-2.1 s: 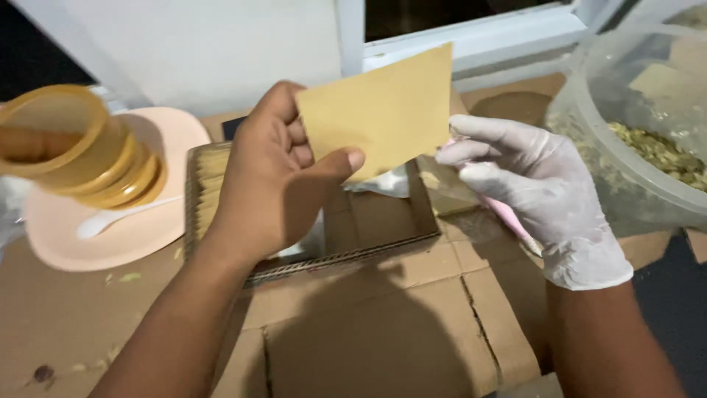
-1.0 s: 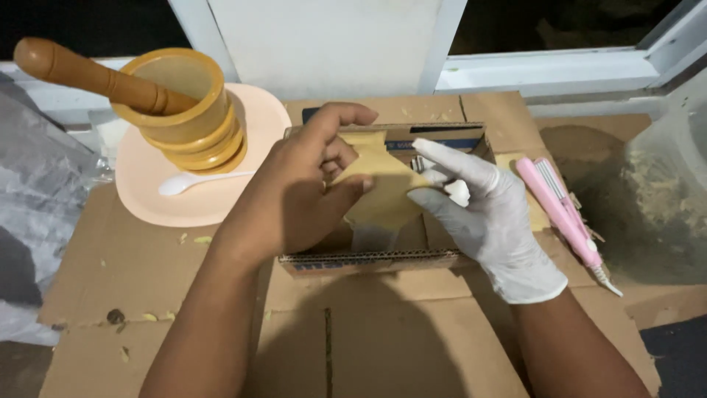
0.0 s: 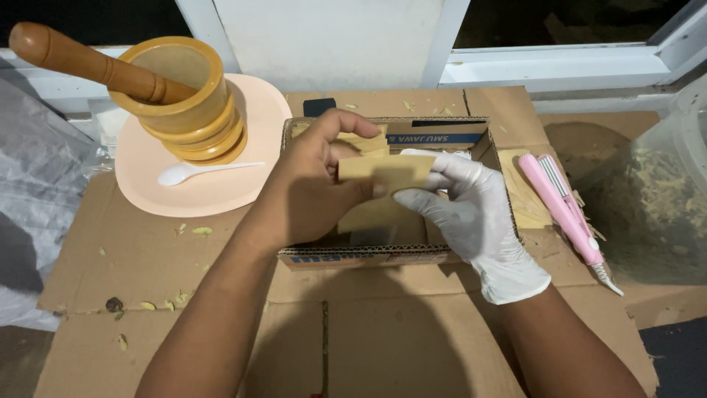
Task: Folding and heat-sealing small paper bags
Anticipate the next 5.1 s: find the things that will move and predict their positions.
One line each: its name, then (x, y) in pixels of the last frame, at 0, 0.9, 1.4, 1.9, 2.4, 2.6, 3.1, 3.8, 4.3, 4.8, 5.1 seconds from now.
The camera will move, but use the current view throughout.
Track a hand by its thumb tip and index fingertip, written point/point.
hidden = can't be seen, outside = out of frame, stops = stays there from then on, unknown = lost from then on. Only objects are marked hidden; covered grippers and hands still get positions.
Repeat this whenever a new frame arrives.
small brown paper bag: (383, 182) (382, 184) (372, 187) (376, 179) (376, 181) (374, 183) (373, 183) (364, 179) (369, 180) stops
left hand: (386, 186)/(374, 141) (373, 206)/(366, 167) (380, 228)/(368, 130) (365, 223)/(376, 135) (364, 214)/(381, 138) (367, 216)/(399, 145) (368, 221)/(399, 169) (367, 215)/(385, 155) (366, 222)/(394, 164) (362, 218)/(395, 172) (364, 213)/(396, 177)
right hand: (396, 194)/(397, 162) (407, 185)/(417, 145) (403, 186)/(412, 151) (402, 186)/(412, 150) (401, 185)/(413, 147) (394, 185)/(404, 146) (396, 182)/(405, 151) (388, 191)/(401, 161) (402, 189)/(415, 139) (399, 188)/(417, 133) (399, 191)/(419, 134)

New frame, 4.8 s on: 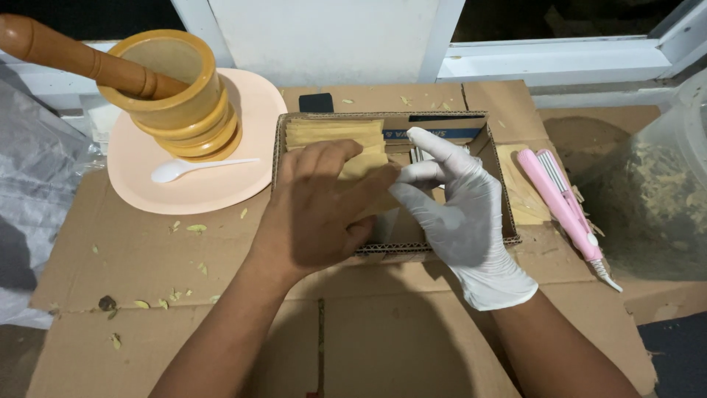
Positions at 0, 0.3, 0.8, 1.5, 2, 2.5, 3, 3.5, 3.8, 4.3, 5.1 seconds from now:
left hand: (358, 216)/(392, 170) (360, 211)/(392, 174) (351, 216)/(373, 142) (349, 214)/(371, 140) (360, 213)/(361, 146) (364, 227)/(363, 142) (367, 227)/(368, 147) (357, 220)/(352, 140) (355, 216)/(352, 140) (356, 221)/(354, 142) (355, 219)/(354, 150)
right hand: (396, 186)/(413, 130) (395, 189)/(415, 130) (410, 176)/(431, 126) (410, 178)/(427, 124) (398, 192)/(425, 120) (409, 174)/(421, 131) (414, 170)/(423, 129) (393, 190)/(413, 124) (387, 198)/(411, 123) (382, 198)/(405, 119) (397, 181)/(414, 116)

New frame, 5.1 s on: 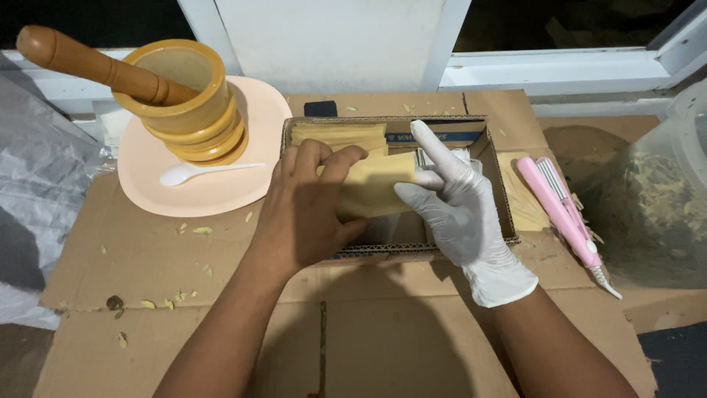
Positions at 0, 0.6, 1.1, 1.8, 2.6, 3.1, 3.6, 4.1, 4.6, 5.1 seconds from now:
right hand: (401, 184)/(418, 122) (399, 187)/(416, 125) (402, 183)/(415, 126) (395, 196)/(412, 135) (402, 189)/(411, 133) (400, 191)/(414, 132) (392, 200)/(409, 130) (393, 200)/(413, 129) (390, 204)/(417, 126) (387, 202)/(418, 125)

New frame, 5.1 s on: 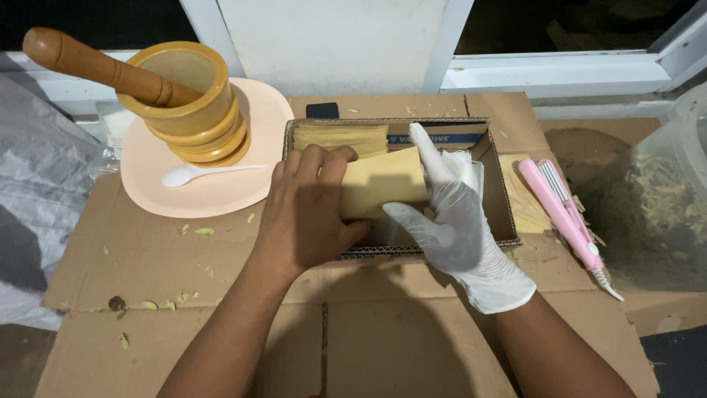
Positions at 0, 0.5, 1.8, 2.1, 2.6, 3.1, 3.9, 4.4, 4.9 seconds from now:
small brown paper bag: (377, 185) (376, 189) (371, 183) (369, 179) (364, 173) (365, 178) (363, 185) stops
left hand: (367, 226)/(348, 154) (364, 226)/(353, 150) (369, 226)/(359, 146) (371, 216)/(355, 141) (374, 215)/(347, 141) (372, 223)/(348, 140) (379, 220)/(375, 141) (383, 233)/(395, 173) (365, 226)/(380, 171)
right hand: (389, 203)/(419, 127) (388, 209)/(418, 132) (383, 207)/(417, 123) (389, 205)/(432, 125) (416, 179)/(433, 123) (414, 190)/(430, 132) (396, 190)/(415, 141) (393, 188)/(407, 145) (392, 195)/(413, 143)

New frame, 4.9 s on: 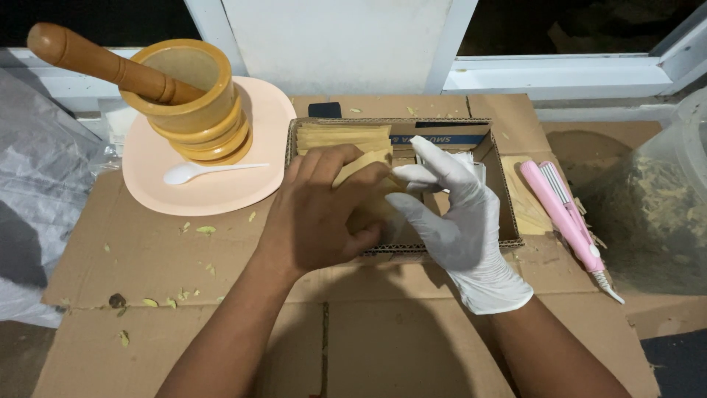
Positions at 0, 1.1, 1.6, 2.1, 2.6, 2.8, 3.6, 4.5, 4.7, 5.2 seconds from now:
left hand: (369, 226)/(384, 171) (372, 226)/(382, 157) (368, 226)/(378, 165) (364, 222)/(369, 172) (365, 226)/(368, 164) (367, 226)/(370, 165) (362, 226)/(371, 173) (361, 227)/(365, 178) (359, 228)/(367, 170) (362, 224)/(370, 160)
right hand: (396, 195)/(418, 143) (390, 201)/(412, 146) (388, 206)/(412, 144) (382, 212)/(399, 166) (380, 210)/(379, 182) (379, 211)/(374, 188) (378, 215)/(389, 168) (378, 221)/(381, 179) (375, 220)/(380, 177) (362, 188)/(355, 185)

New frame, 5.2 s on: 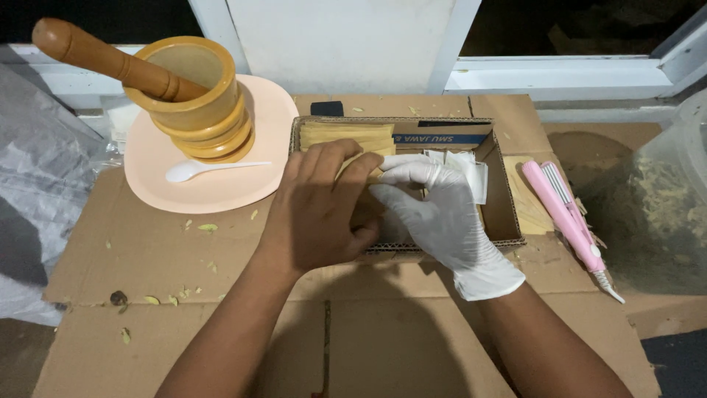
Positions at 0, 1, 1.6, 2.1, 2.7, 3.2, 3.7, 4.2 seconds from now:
small brown paper bag: (360, 186) (369, 179) (376, 177) (382, 179) (378, 177) (375, 178) stops
left hand: (367, 220)/(376, 156) (375, 221)/(376, 127) (377, 218)/(368, 122) (374, 225)/(359, 128) (371, 218)/(365, 121) (369, 210)/(363, 127) (369, 213)/(369, 137) (370, 217)/(367, 134)
right hand: (368, 184)/(361, 181) (392, 184)/(400, 158) (393, 181)/(415, 120) (394, 181)/(419, 118) (394, 173)/(427, 108) (383, 188)/(405, 113) (382, 185)/(402, 114) (383, 200)/(422, 105)

